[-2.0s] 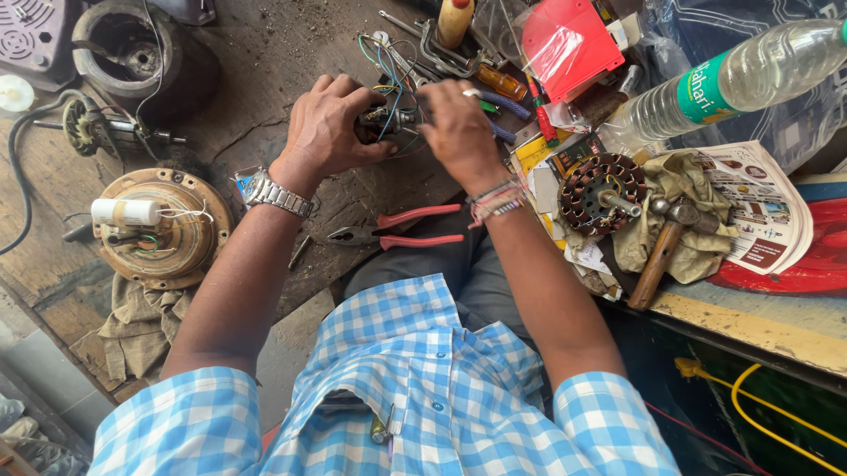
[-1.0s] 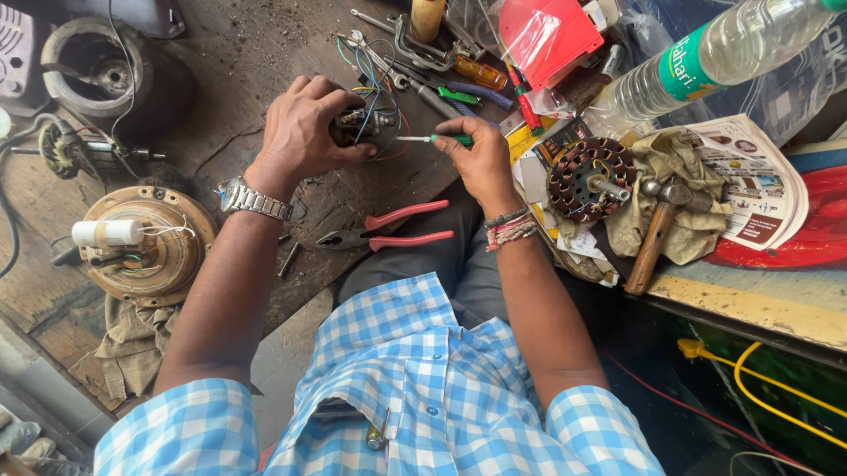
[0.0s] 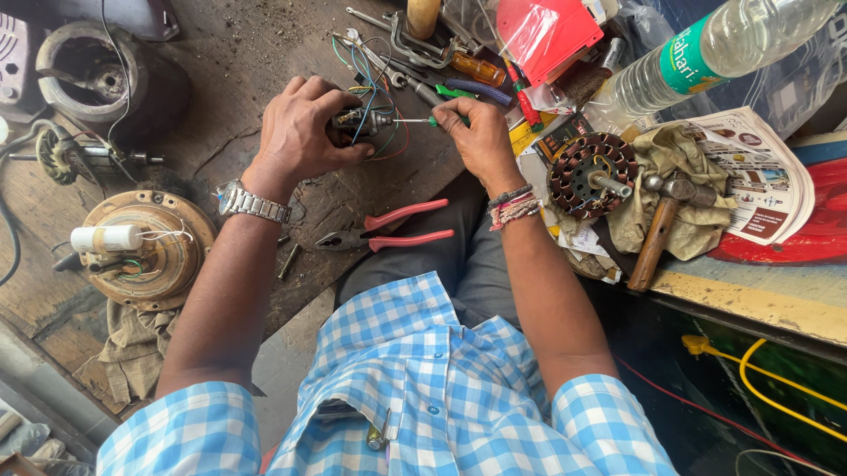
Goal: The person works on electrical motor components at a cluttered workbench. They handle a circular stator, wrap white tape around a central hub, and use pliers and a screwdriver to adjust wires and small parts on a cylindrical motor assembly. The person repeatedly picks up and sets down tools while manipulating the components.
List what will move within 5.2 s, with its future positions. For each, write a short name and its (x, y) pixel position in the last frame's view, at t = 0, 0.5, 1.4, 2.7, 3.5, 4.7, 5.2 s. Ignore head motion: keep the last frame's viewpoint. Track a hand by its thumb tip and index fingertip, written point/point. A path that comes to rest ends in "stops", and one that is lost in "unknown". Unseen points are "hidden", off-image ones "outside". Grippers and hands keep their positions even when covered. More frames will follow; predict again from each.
small motor assembly with colored wires: (356, 120) (355, 121) (357, 121) (354, 119) (350, 112) (353, 92) (350, 90)
green-handled screwdriver: (435, 120) (430, 117) (432, 116) (425, 132) hidden (423, 132) (423, 132)
left hand: (365, 153)/(353, 103) (362, 152)/(351, 101) (362, 153)/(352, 103) (365, 148)/(354, 101) (366, 141)/(341, 85) (362, 128)/(340, 79) (356, 125)/(343, 65)
right hand: (434, 111)/(435, 111) (426, 115)/(429, 108) (430, 123)/(433, 107) (427, 146)/(432, 120) (357, 109)/(344, 82) (393, 151)/(395, 139) (375, 245)/(367, 213)

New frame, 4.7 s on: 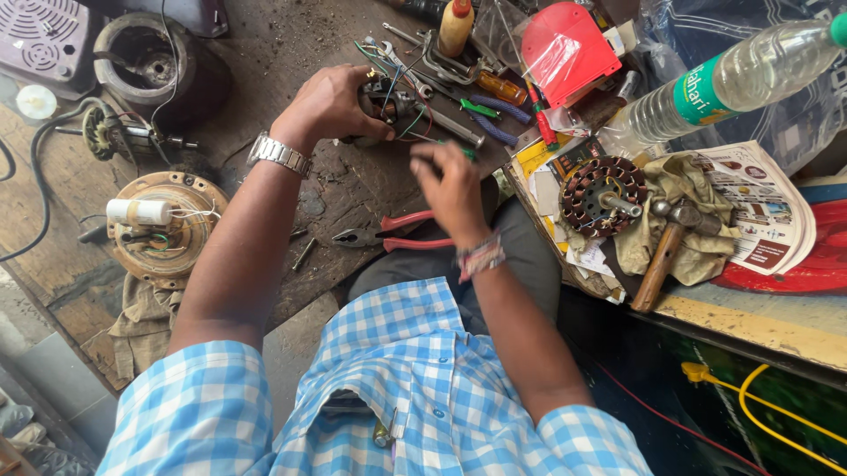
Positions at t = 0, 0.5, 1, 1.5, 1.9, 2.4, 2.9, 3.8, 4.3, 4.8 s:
small motor assembly with colored wires: (380, 106) (378, 103) (378, 103) (384, 114) (383, 120) stops
green-handled screwdriver: (447, 147) (447, 147) (447, 147) (447, 147) (447, 147) (454, 140) (461, 127) (457, 135) (448, 137) (444, 138)
red-handled pliers: (389, 234) (385, 235) (385, 235) (481, 179) (536, 107) (526, 117) stops
steel tubular socket wrench: (454, 127) (454, 127) (454, 127) (454, 127) (454, 127) (451, 124) (458, 101) (451, 105) (455, 111) (455, 111)
left hand: (386, 139)/(368, 93) (380, 136)/(373, 80) (380, 136)/(371, 88) (384, 154)/(370, 93) (384, 158)/(378, 104) (386, 160)/(378, 105) stops
right hand: (413, 163)/(416, 152) (387, 252)/(382, 220) (398, 252)/(385, 222) (479, 198)/(486, 165) (516, 142)/(519, 122) (458, 153)/(470, 150) (455, 138)/(468, 133) (451, 143)/(462, 132) (453, 151)/(464, 137) (446, 156)/(460, 151)

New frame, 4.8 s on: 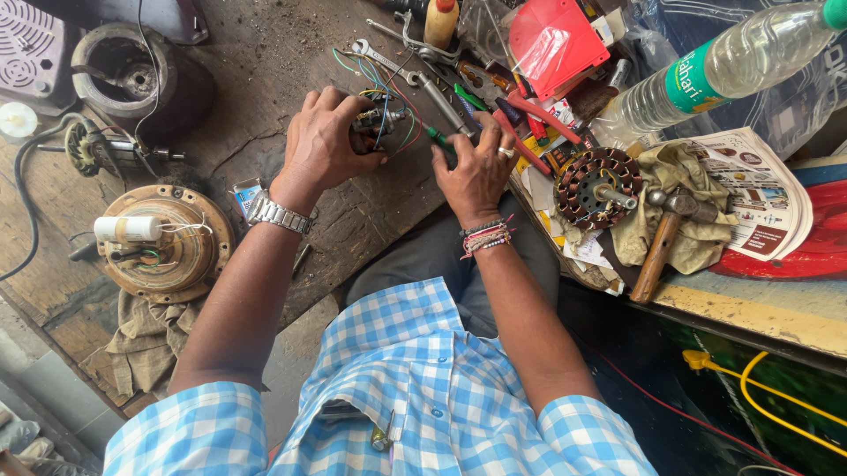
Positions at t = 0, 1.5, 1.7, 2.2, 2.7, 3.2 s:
green-handled screwdriver: (434, 134) (494, 40) stops
left hand: (379, 162)/(369, 105) (382, 163)/(359, 97) (380, 152)/(344, 117) (376, 168)/(326, 87) (356, 174)/(325, 142) (371, 174)/(330, 73)
right hand: (437, 151)/(451, 146) (416, 203)/(422, 181) (381, 198)/(400, 160) (352, 190)/(406, 139) (356, 191)/(411, 141) (361, 195)/(410, 143)

